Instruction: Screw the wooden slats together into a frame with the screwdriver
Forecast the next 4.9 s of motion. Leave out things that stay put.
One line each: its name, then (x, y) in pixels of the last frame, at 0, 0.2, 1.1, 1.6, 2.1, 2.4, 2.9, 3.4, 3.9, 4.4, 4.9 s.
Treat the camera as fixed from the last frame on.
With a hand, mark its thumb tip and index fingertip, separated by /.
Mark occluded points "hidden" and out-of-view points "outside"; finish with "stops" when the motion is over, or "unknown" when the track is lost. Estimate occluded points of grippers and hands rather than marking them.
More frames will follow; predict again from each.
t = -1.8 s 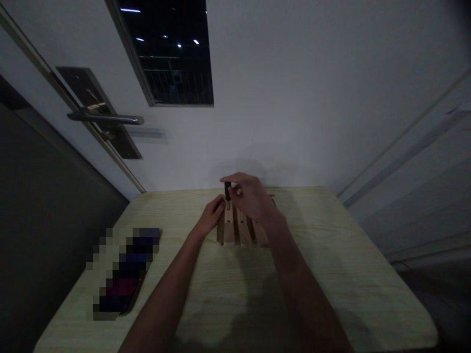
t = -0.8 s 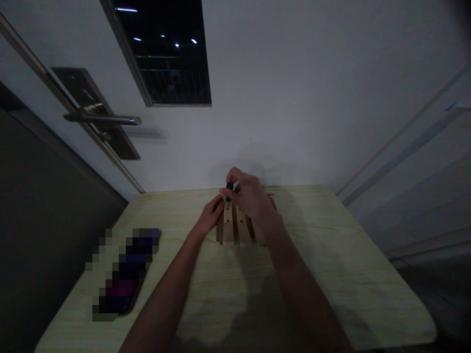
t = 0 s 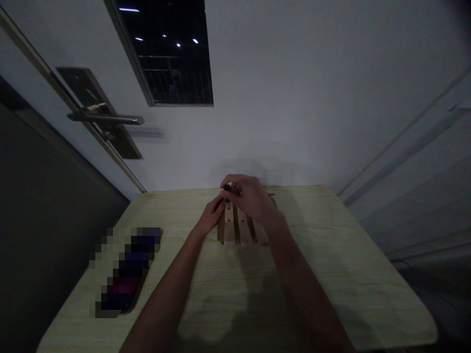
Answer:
right hand: (223, 192)/(221, 190) (225, 191)/(222, 187) (223, 189)/(220, 190) (228, 192)/(222, 189) (223, 187)/(220, 185) (229, 190)/(222, 179) (224, 191)/(228, 189) (226, 190)/(223, 190) (230, 194)/(216, 184) (225, 190)/(224, 188) (230, 187)/(223, 182)

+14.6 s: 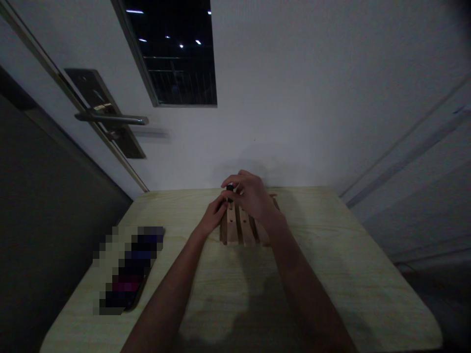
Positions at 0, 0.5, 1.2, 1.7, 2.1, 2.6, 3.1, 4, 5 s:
right hand: (224, 191)/(223, 190) (231, 187)/(222, 186) (223, 192)/(223, 189) (233, 188)/(223, 181) (223, 191)/(226, 192) (226, 189)/(229, 187) (233, 188)/(223, 184) (223, 190)/(226, 192) (227, 191)/(228, 190)

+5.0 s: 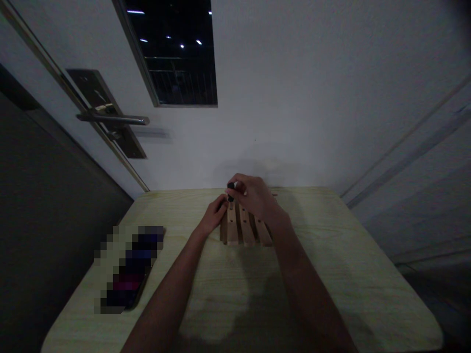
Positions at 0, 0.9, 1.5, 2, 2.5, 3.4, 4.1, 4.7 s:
right hand: (227, 190)/(228, 190) (228, 188)/(224, 185) (234, 187)/(225, 183) (225, 189)/(225, 186) (223, 189)/(234, 191) (226, 188)/(225, 190) (228, 186)/(224, 178) (224, 188)/(225, 188)

